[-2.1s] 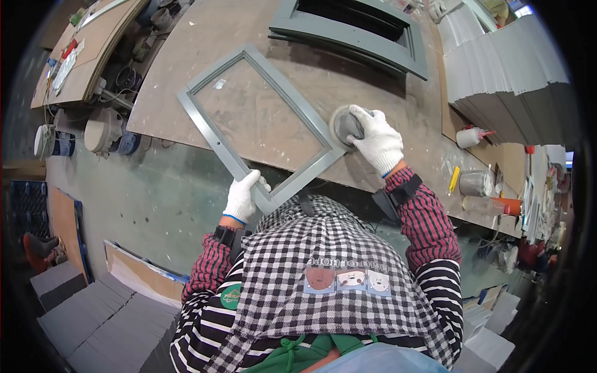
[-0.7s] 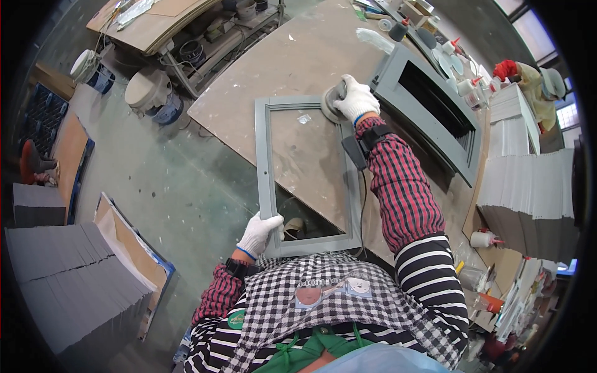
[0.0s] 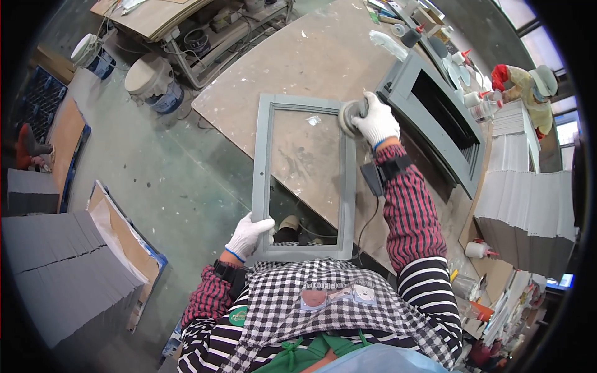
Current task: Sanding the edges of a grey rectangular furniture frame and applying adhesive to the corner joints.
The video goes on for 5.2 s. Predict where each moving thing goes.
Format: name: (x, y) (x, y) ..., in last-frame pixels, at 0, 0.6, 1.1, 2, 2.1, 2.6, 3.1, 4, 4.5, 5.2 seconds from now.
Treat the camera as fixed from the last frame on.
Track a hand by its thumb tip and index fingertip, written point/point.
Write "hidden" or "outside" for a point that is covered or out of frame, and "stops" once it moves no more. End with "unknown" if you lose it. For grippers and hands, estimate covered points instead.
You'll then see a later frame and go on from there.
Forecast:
grey rectangular furniture frame: (304, 174) (305, 177) (311, 174) (233, 154) (250, 170) (349, 203) (351, 201) (357, 203) (337, 206) (341, 210)
round grey handheld sander: (354, 117) (353, 165) (394, 223) (426, 230) (424, 232) (363, 248) (425, 224) (365, 237) (406, 237) (348, 159)
left hand: (272, 221)/(269, 216) (273, 222)/(271, 219) (276, 212)/(268, 205) (168, 226)/(176, 205) (177, 231)/(184, 215) (294, 220)/(296, 216) (300, 213)/(301, 216) (306, 211)/(306, 216) (277, 205)/(279, 213) (287, 210)/(288, 217)
right hand: (357, 120)/(368, 96) (356, 176)/(367, 145) (394, 234)/(424, 204) (424, 240)/(457, 223) (421, 244)/(455, 226) (362, 261)/(369, 236) (424, 230)/(441, 215) (363, 253)/(370, 232) (403, 247)/(421, 227) (349, 166)/(359, 139)

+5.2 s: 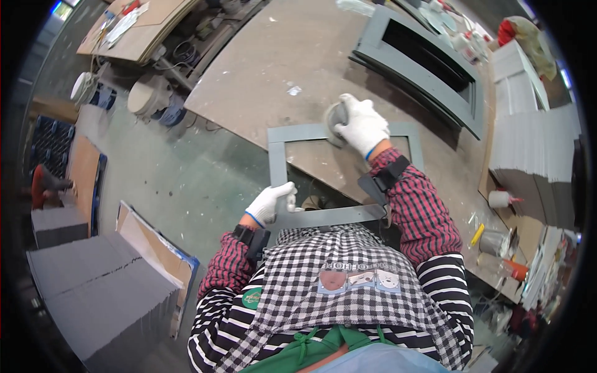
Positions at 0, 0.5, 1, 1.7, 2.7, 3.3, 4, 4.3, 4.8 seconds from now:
grey rectangular furniture frame: (345, 174) (347, 171) (351, 171) (325, 168) (360, 169) (381, 167) (369, 168) stops
round grey handheld sander: (339, 121) (298, 127) (281, 126) (388, 121) (435, 189) (398, 204) (436, 199) (437, 156) (372, 117)
left hand: (291, 183)/(295, 190) (294, 182)/(297, 189) (298, 181)/(298, 187) (275, 168)/(278, 179) (302, 187)/(301, 191) (332, 190)/(333, 191) (313, 192)/(313, 192) (310, 193)/(309, 193) (308, 189)/(307, 188)
right hand: (341, 127)/(345, 99) (304, 130)/(299, 106) (287, 131)/(278, 108) (393, 119)/(401, 105) (433, 199)/(458, 183) (394, 217)/(404, 195) (435, 207)/(452, 188) (435, 161)/(450, 143) (373, 117)/(381, 100)

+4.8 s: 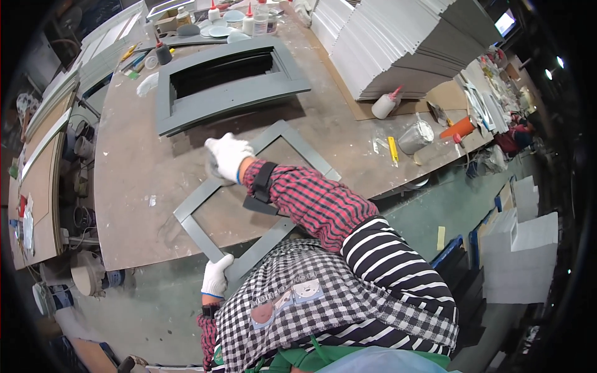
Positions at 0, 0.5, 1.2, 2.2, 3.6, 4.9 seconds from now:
round grey handheld sander: (217, 165) (254, 144) (200, 183) (185, 218) (265, 240) (348, 160)
left hand: (230, 256)/(229, 255) (239, 246)/(239, 245) (240, 240)/(241, 236) (214, 250)/(240, 236) (218, 247)/(229, 240) (222, 263)/(225, 257)
right hand: (217, 164)/(213, 145) (250, 148)/(247, 120) (205, 187)/(189, 163) (195, 219)/(175, 201) (275, 242)/(255, 236) (351, 167)/(361, 132)

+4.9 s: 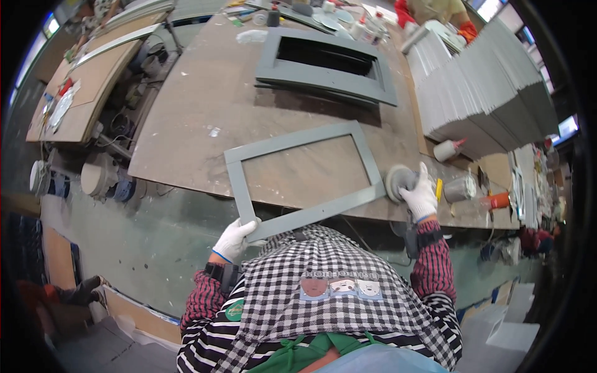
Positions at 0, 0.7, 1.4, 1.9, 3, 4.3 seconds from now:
grey rectangular furniture frame: (304, 177) (187, 135) stops
round grey handheld sander: (402, 183) (392, 188) (399, 215) (408, 208) (397, 220) (299, 134)
grey rectangular furniture frame: (326, 62) (326, 62) (326, 62) (317, 82) (331, 181) (324, 173)
left hand: (251, 219)/(254, 216) (179, 188)/(185, 186) (284, 74)/(295, 90) (271, 112)/(275, 110) (285, 213)/(293, 221) (299, 217)/(302, 222)
right hand: (402, 190)/(423, 164) (392, 197)/(412, 175) (397, 226)/(421, 206) (406, 217)/(429, 199) (398, 229)/(407, 206) (301, 137)/(305, 112)

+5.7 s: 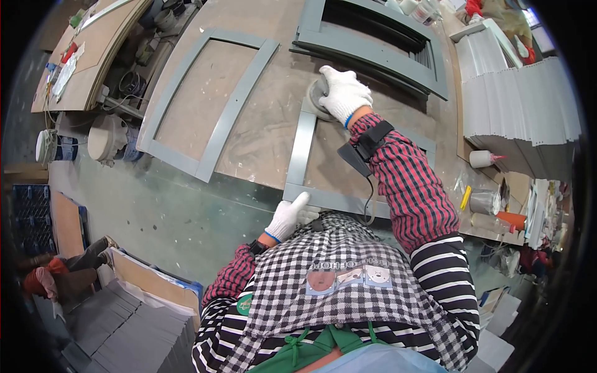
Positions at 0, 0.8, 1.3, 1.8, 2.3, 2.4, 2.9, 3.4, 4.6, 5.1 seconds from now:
round grey handheld sander: (321, 97) (380, 122) (426, 145) (324, 101) (298, 162) (303, 168) (323, 188) (422, 205) (322, 178) (323, 175)
grey rectangular furniture frame: (361, 166) (368, 162) (371, 167) (367, 164) (365, 158) (367, 157) (373, 158) stops
left hand: (306, 192)/(313, 202) (295, 187)/(300, 195) (301, 189)/(308, 201) (314, 191)/(319, 202) (319, 192)/(323, 202) (318, 191)/(322, 201) (289, 201)/(286, 202) (299, 144)/(318, 121) (310, 146)/(328, 130) (308, 147)/(329, 130)
right hand: (325, 99)/(326, 74) (379, 125)/(393, 106) (427, 145)/(442, 130) (326, 105)/(329, 76) (308, 172)/(296, 144) (311, 180)/(298, 154) (333, 195)/(323, 169) (420, 213)/(437, 190) (334, 180)/(319, 162) (333, 177)/(321, 160)

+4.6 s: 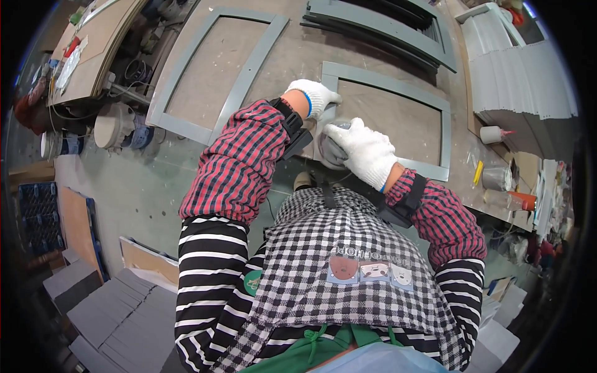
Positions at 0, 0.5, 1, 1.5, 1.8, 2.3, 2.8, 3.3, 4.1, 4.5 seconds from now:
round grey handheld sander: (334, 145) (335, 141) (360, 154) (392, 168) (429, 178) (427, 104) (376, 89) (439, 142) (377, 89) (365, 89)
grey rectangular furniture frame: (384, 121) (384, 122) (391, 122) (390, 124) (380, 126) (366, 131) (361, 132) (373, 134) (362, 135) (376, 134)
left hand: (320, 117)/(337, 101) (317, 117)/(338, 101) (319, 112)/(340, 101) (342, 170)/(356, 149) (320, 167)/(334, 154) (305, 185)/(323, 167) (301, 168)/(314, 157) (314, 169)/(326, 154) (314, 187)/(325, 163) (321, 188)/(338, 165)
right hand: (346, 146)/(330, 129) (345, 143)/(332, 127) (371, 165)/(364, 142) (391, 183)/(404, 156) (427, 187)/(445, 168) (430, 107)/(440, 94) (386, 81)/(386, 77) (438, 145)/(449, 135) (384, 85)/(389, 80) (372, 86)/(379, 78)

